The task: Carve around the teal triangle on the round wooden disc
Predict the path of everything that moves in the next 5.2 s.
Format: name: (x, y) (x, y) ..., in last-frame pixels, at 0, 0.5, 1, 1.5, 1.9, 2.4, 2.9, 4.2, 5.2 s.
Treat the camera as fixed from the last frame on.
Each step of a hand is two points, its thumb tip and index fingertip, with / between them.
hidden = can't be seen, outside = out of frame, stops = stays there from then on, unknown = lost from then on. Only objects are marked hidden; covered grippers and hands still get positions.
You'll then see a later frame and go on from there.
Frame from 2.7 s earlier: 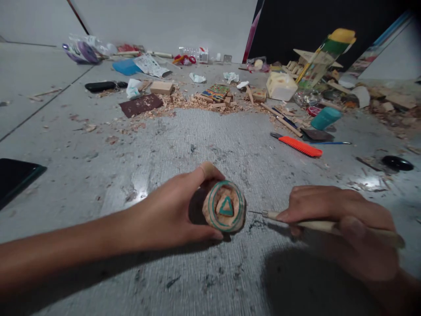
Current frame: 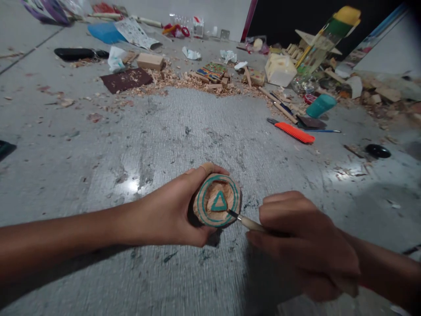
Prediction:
wooden-handled carving chisel: (280, 237) (297, 244) (282, 211) (282, 211) (277, 206) (274, 208) (276, 216) (279, 233) (268, 218)
left hand: (215, 231)/(231, 181) (219, 233)/(231, 179) (219, 240)/(230, 182) (218, 239)/(229, 183) (218, 240)/(229, 184) (225, 243)/(227, 185) (228, 245)/(224, 186) stops
right hand: (279, 257)/(277, 267) (293, 237)/(270, 228) (278, 206)/(274, 213) (271, 208)/(284, 216) (264, 202)/(287, 210) (262, 205)/(286, 215) (263, 212)/(272, 222) (261, 225)/(257, 237) (253, 215)/(278, 232)

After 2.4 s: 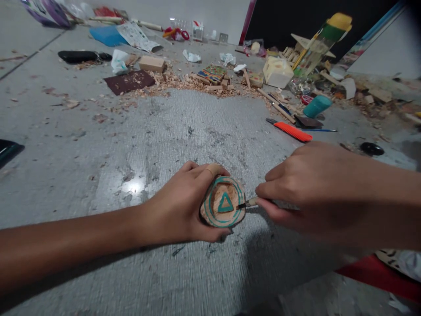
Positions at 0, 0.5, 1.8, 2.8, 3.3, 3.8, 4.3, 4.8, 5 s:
round wooden disc with teal triangle: (224, 202) (223, 201) (224, 203) (221, 202) (221, 204) (222, 208) (215, 178) (214, 159) (207, 150)
wooden-handled carving chisel: (276, 202) (277, 209) (281, 225) (270, 211) (273, 201) (275, 191) (253, 175) (255, 157) (256, 160)
left hand: (230, 236)/(231, 182) (233, 238)/(228, 183) (235, 240)/(229, 182) (233, 239)/(228, 185) (227, 237)/(228, 187) (226, 242)/(231, 190) (231, 195)/(211, 163) (204, 157)/(222, 145) (213, 157)/(224, 138)
right hand: (264, 199)/(287, 208) (265, 206)/(274, 216) (264, 218)/(260, 230) (256, 209)/(280, 223) unknown

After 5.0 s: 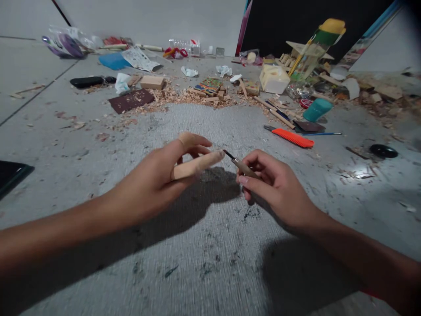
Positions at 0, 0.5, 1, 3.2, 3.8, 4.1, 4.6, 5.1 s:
round wooden disc with teal triangle: (197, 165) (226, 212) (220, 214) (211, 222) (212, 228) stops
wooden-handled carving chisel: (249, 172) (243, 182) (238, 189) (238, 214) (247, 225) (252, 221) (234, 215) (236, 218)
left hand: (203, 172)/(215, 152) (224, 247)/(232, 168) (219, 256)/(232, 183) (222, 267)/(217, 203) (223, 274)/(216, 206) (221, 272)/(214, 207) (223, 269)/(214, 207) (226, 275)/(212, 209)
right hand: (236, 178)/(242, 175) (235, 192)/(239, 185) (230, 197)/(237, 191) (234, 234)/(247, 239) (238, 224)/(219, 213) (240, 218)/(238, 219) (239, 220)/(256, 229) (244, 232)/(247, 238)

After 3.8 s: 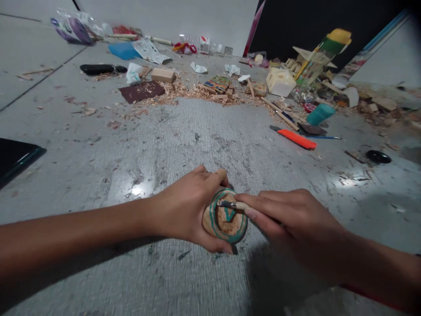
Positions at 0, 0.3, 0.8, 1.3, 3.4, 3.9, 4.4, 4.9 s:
round wooden disc with teal triangle: (226, 216) (226, 216) (225, 215) (225, 215) (225, 223) (224, 220) (220, 227) (220, 228)
wooden-handled carving chisel: (260, 213) (264, 210) (248, 204) (248, 208) (254, 219) (264, 217) (255, 214) (249, 209)
left hand: (237, 257)/(228, 197) (235, 255)/(226, 198) (238, 252)/(227, 197) (240, 258)/(225, 199) (233, 264)/(223, 203) (235, 258)/(227, 204) (234, 270)/(219, 213) (232, 272)/(221, 215)
right hand: (251, 213)/(232, 203) (255, 206)/(249, 209) (252, 208)/(270, 217) (256, 221)/(260, 226) (251, 221)/(238, 211) (257, 213)/(253, 214) (258, 221)/(273, 227) (251, 211)/(273, 221)

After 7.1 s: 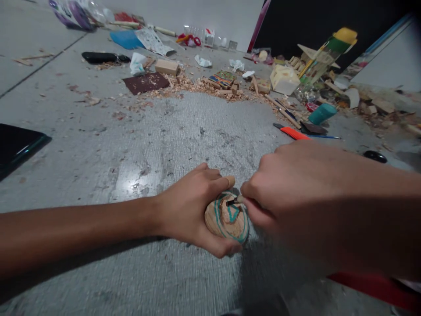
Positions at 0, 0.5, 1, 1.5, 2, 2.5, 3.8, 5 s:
round wooden disc with teal triangle: (228, 218) (228, 220) (228, 218) (228, 220) (229, 216) (226, 145) (259, 187) (253, 182)
wooden-handled carving chisel: hidden (264, 210) (270, 205) (252, 209) (266, 211) (279, 165) (291, 172) (288, 174)
left hand: (237, 250)/(226, 209) (239, 267)/(227, 206) (239, 263)/(230, 203) (241, 266)/(228, 206) (240, 257)/(234, 202) (216, 147)/(240, 138) (269, 226)/(262, 174) (261, 230)/(258, 170)

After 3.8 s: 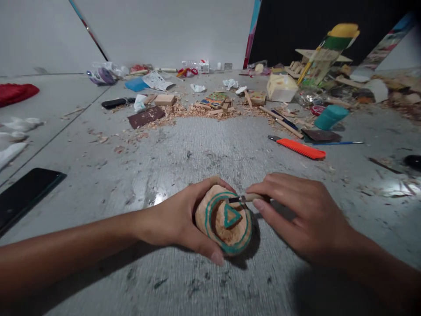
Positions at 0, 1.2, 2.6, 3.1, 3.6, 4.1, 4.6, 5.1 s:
round wooden disc with teal triangle: (225, 220) (216, 216) (218, 207) (220, 210) (221, 210) (216, 203) (220, 210) (222, 214)
wooden-handled carving chisel: (266, 200) (260, 204) (259, 194) (246, 212) (245, 209) (245, 205) (257, 206) (255, 215)
left hand: (225, 277)/(234, 202) (207, 284)/(228, 198) (221, 258)/(222, 188) (235, 250)/(225, 192) (240, 247)/(224, 196) (233, 240)/(218, 184) (232, 253)/(224, 192) (240, 253)/(226, 195)
right hand: (257, 201)/(248, 199) (256, 210)/(245, 203) (254, 198)/(243, 193) (251, 220)/(238, 214) unknown

